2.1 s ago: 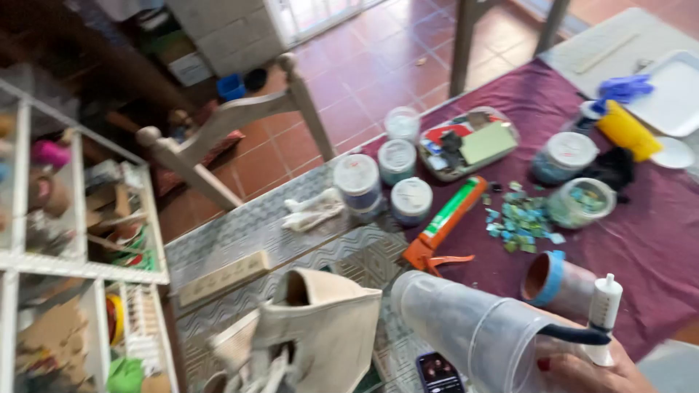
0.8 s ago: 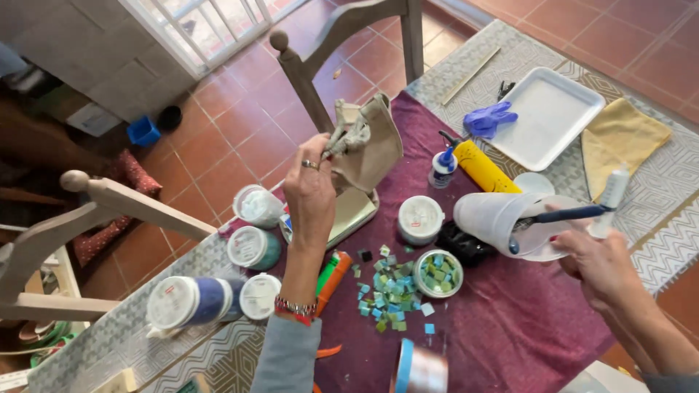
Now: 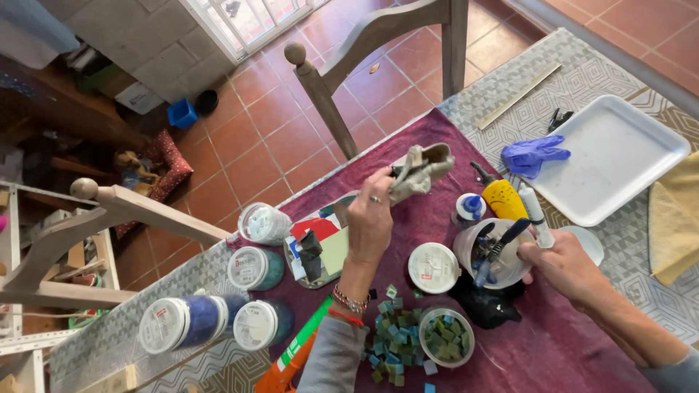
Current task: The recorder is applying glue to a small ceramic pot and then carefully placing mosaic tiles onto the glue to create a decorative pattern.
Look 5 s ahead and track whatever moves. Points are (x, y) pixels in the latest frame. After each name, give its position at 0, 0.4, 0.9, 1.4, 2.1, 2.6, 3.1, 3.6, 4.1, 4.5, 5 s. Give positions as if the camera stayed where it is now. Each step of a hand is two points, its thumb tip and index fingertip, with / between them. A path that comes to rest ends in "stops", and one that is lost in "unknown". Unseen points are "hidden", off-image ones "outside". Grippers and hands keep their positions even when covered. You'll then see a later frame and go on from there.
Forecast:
beige canvas bag: (421, 172) (409, 198) (415, 212) (415, 216) (432, 244) (432, 244) (432, 233) (439, 246) (443, 242) (414, 198) (358, 294)
tall clear plastic cups holding tools: (491, 251) (484, 246) (478, 234) (513, 273) (621, 283) (532, 294) (545, 272) stops
white glue syringe: (536, 216) (539, 217) (536, 201) (536, 215) outside (552, 229) (575, 210) (561, 319) (515, 325) (523, 338) (523, 338)
black cloth: (486, 303) (486, 303) (486, 303) (486, 303) (489, 265) (608, 330) (621, 319) stops
left hand: (391, 185)/(391, 179) (405, 234)/(404, 228) (410, 255)/(411, 239) (403, 247)/(396, 232) (514, 291)/(508, 280) outside/(667, 349) (446, 274)/(438, 254) (425, 235)/(424, 229) (425, 215)/(428, 209) (394, 158)/(401, 153) (285, 321)/(287, 317)
right hand: (524, 252)/(520, 266) (513, 232)/(518, 235) (505, 215)/(502, 200) (533, 234)/(521, 228) (673, 252)/(645, 220) (550, 246)/(536, 236) (545, 237)/(543, 214) (565, 331)/(556, 330) (520, 330)/(521, 306) (462, 297)/(473, 249) (410, 370)/(359, 315)

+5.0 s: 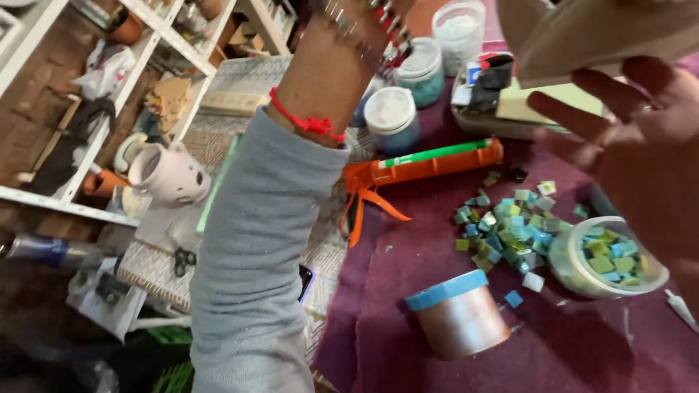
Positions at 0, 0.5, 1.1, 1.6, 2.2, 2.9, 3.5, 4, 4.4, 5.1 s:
beige canvas bag: (590, 38) (303, 141) (293, 160) (324, 167) (348, 159) stops
white glue syringe: (683, 310) (683, 310) (683, 310) (683, 310) (683, 310) outside (645, 370) (660, 377) (641, 363) (658, 384)
left hand: (459, 28)/(466, 24) (282, 129)/(284, 124) (314, 176)/(314, 165) (249, 171)/(249, 162) (221, 140)/(220, 146) outside outside/(685, 332) (680, 387)/(688, 364) (668, 374)/(646, 353) outside/(679, 374)
right hand: (679, 89)/(587, 43) (309, 128)/(288, 150) (353, 179)/(350, 177) (370, 154)/(362, 154) outside/(475, 382) outside outside/(664, 380) outside (671, 372)/(664, 349) (689, 365)/(655, 354)

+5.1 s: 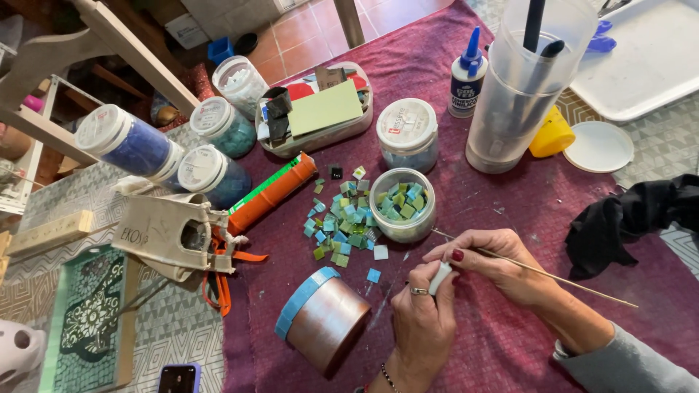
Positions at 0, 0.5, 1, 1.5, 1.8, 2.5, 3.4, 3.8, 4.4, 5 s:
white glue syringe: (440, 278) (441, 269) (440, 265) (432, 260) (427, 264) (434, 258) (444, 263) (385, 308) (380, 299) (383, 298)
thin wooden skewer: (535, 270) (522, 277) (514, 289) (522, 287) (507, 292) (518, 298) (532, 285) (549, 295) (569, 268) (565, 269)
left hand: (454, 276)/(441, 263) (450, 275)/(440, 261) (451, 272)/(440, 256) (443, 270)/(446, 254) (445, 271)/(440, 251) (443, 266)/(436, 253) (454, 274)/(443, 257) (456, 277)/(450, 261) (456, 279)/(456, 268) (461, 280)/(458, 270)
right hand: (456, 254)/(441, 258) (451, 254)/(437, 258) (454, 251)/(449, 256) (457, 256)/(446, 245) (454, 263)/(446, 242) (460, 269)/(445, 252) (469, 268)/(456, 265) (472, 275)/(461, 269) (475, 269)/(465, 281) (479, 276)/(477, 282)

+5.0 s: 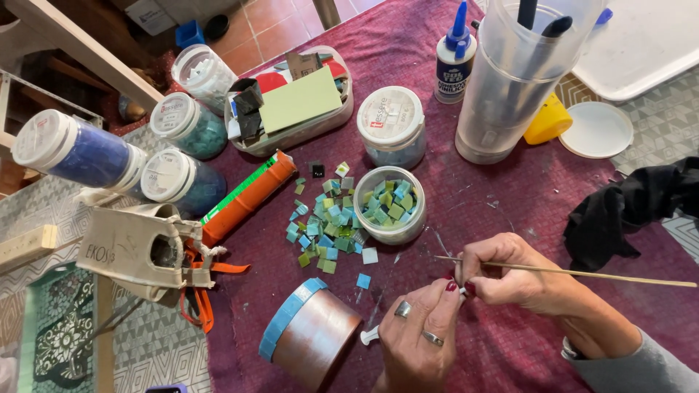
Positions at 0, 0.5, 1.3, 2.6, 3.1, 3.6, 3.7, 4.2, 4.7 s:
white glue syringe: (372, 334) (372, 339) (435, 298) (466, 338) (482, 353) (485, 283) (397, 310) (271, 375) (251, 376)
thin wooden skewer: (568, 272) (569, 271) (565, 197) (470, 216) stops
left hand: (459, 296)/(455, 289) (456, 295)/(452, 289) (445, 304)/(441, 271) (443, 310)/(443, 294) (451, 335)/(456, 328) (396, 349)/(390, 350) outside/(285, 391) outside/(223, 353) (308, 386)/(234, 346)
right hand: (478, 287)/(475, 295) (482, 282)/(482, 289) (492, 234)/(468, 233) (499, 275)/(499, 270) unknown

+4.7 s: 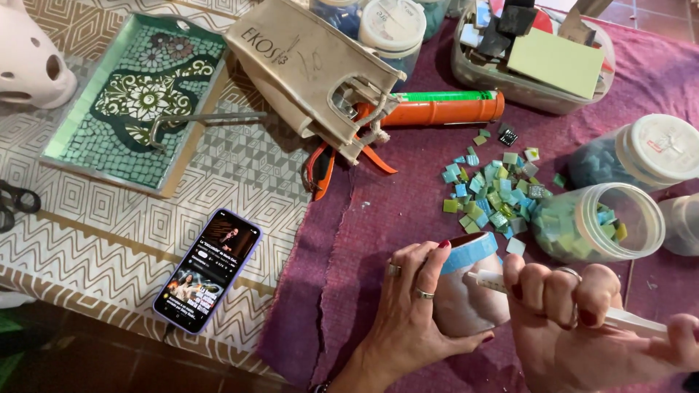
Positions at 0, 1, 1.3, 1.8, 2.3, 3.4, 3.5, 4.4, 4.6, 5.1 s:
white glue syringe: (568, 303) (566, 308) (574, 306) (587, 300) (603, 300) (592, 319) (585, 317) (581, 305) (584, 304) (601, 297)
right hand: (687, 321)/(600, 328) (663, 329)/(599, 335) (678, 321)/(602, 330) (697, 310)/(613, 316) outside/(622, 318) (698, 332)/(618, 343) (682, 332)/(611, 344) (682, 309)/(604, 329) (690, 308)/(612, 325) outside/(629, 315)

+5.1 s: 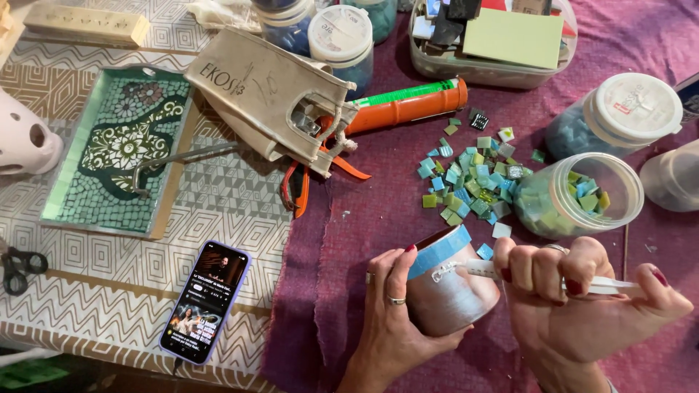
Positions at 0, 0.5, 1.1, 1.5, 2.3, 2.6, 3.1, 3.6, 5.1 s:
white glue syringe: (557, 281) (576, 279) (557, 292) (532, 293) (537, 292) (543, 288) (548, 283) (549, 282) (569, 264)
small ceramic pot with blue tiled rim: (450, 282) (449, 286) (439, 294) (436, 297) (436, 294) (438, 294) stops
left hand: (465, 321)/(412, 249) (458, 322)/(410, 255) (452, 343)/(395, 278) (445, 342)/(390, 275) (444, 343)/(391, 275) (444, 341)/(392, 276) stops
right hand: (649, 271)/(588, 295) (680, 264)/(607, 290) (674, 290)/(555, 281) (615, 275)/(544, 284) (623, 276)/(561, 302) (630, 272)/(565, 300) (636, 267)/(566, 297) (633, 260)/(568, 297) (649, 242)/(579, 282)

